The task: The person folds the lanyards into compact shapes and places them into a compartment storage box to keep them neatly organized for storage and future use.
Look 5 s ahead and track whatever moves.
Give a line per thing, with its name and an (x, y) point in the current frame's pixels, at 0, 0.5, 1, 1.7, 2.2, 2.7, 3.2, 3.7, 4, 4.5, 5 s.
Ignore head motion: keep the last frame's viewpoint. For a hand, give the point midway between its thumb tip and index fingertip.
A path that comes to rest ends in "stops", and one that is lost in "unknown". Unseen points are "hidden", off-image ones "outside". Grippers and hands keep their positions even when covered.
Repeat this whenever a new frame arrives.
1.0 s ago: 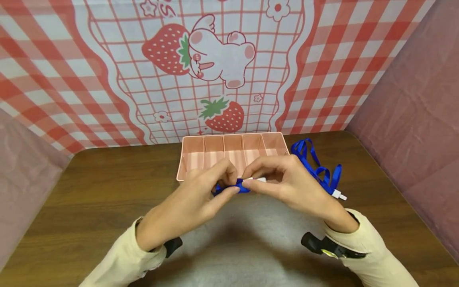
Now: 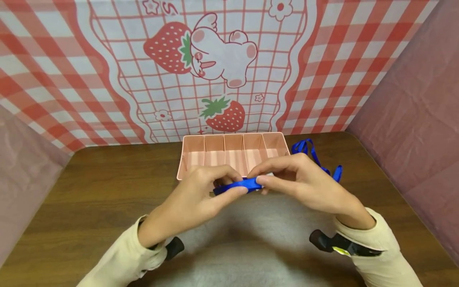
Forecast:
blue lanyard with white clip: (242, 185) (243, 175) (244, 176) (249, 177) (248, 183) (249, 185) (251, 195) (251, 198) (246, 197) (247, 186) (243, 185)
left hand: (250, 188) (247, 176) (249, 181) (234, 180) (231, 192) (234, 183) (231, 210) (236, 229) (243, 215) (249, 190) (247, 187)
right hand: (258, 181) (249, 169) (258, 170) (269, 167) (272, 177) (272, 179) (271, 185) (265, 186) (255, 191) (252, 184) (252, 184)

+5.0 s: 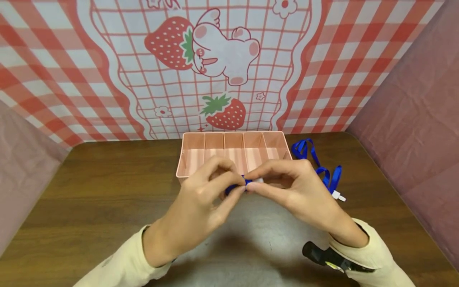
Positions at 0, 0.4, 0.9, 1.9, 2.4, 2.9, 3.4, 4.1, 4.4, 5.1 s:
blue lanyard with white clip: (244, 184) (249, 180) (247, 185) (263, 148) (251, 165) (251, 169) (256, 170) stops
blue lanyard with white clip: (311, 162) (311, 162) (311, 162) (311, 162) (311, 162) (311, 162) (311, 162) (314, 167) (313, 164) (326, 169)
left hand: (249, 186) (245, 185) (247, 189) (232, 176) (217, 185) (217, 187) (218, 189) (220, 191) (220, 192) (212, 178)
right hand: (253, 184) (266, 177) (266, 184) (275, 149) (258, 166) (259, 172) (322, 172) (327, 192) (323, 173) (325, 149)

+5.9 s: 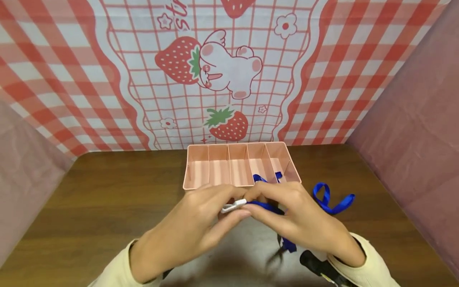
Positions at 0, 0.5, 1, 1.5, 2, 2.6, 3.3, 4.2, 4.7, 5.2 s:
blue lanyard with white clip: (273, 210) (273, 224) (277, 229) (273, 200) (272, 200) (255, 189) (255, 183) (256, 172) (251, 165) (245, 161)
left hand: (256, 206) (243, 200) (243, 201) (235, 199) (236, 203) (226, 198) (215, 192) (195, 168) (184, 159) (180, 152)
right hand: (248, 209) (249, 205) (246, 205) (252, 203) (250, 203) (263, 194) (272, 187) (282, 186) (286, 175) (287, 174)

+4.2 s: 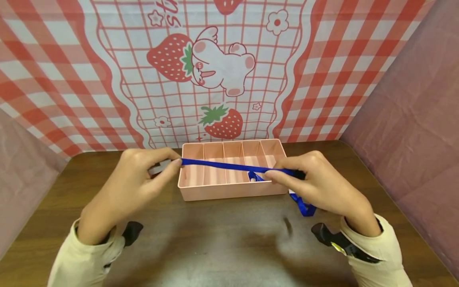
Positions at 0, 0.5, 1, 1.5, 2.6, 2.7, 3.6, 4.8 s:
blue lanyard with white clip: (245, 167) (241, 160) (236, 157) (231, 157) (232, 147) (233, 146) (231, 143) (233, 149)
left hand: (187, 165) (176, 156) (173, 150) (162, 145) (156, 144) (158, 146) (151, 144) (134, 171)
right hand: (274, 182) (278, 171) (279, 170) (279, 173) (311, 157) (314, 154) (326, 149) (346, 127)

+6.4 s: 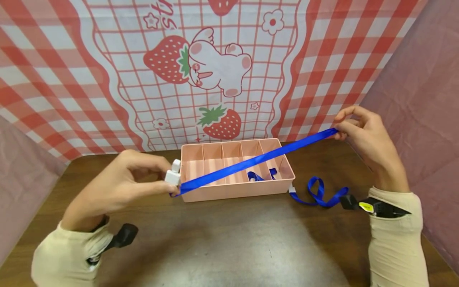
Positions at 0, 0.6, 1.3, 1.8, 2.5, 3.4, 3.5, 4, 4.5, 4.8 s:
blue lanyard with white clip: (244, 165) (250, 178) (241, 200) (228, 221) (209, 227) (205, 224) (210, 218) (220, 210) (217, 204) (218, 203)
left hand: (181, 187) (193, 192) (202, 194) (210, 194) (221, 210) (220, 204) (220, 202) (224, 184) stops
right hand: (337, 122) (329, 124) (301, 142) (267, 160) (214, 182) (211, 183) (214, 180) (221, 170) (228, 168) (228, 171)

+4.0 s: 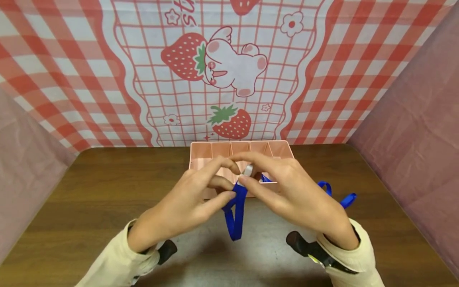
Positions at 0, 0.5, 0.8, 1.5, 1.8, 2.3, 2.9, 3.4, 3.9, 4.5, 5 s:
blue lanyard with white clip: (237, 209) (234, 203) (235, 203) (230, 206) (227, 214) (238, 187) (243, 182) (246, 183) (252, 175) (255, 168) (261, 171)
left hand: (241, 184) (240, 178) (242, 181) (249, 192) (248, 198) (248, 192) (245, 191) (245, 192) (241, 192) (240, 194) (248, 206)
right hand: (240, 170) (246, 168) (247, 171) (247, 173) (246, 171) (246, 174) (255, 173) (256, 178) (275, 161) (282, 147) (287, 140)

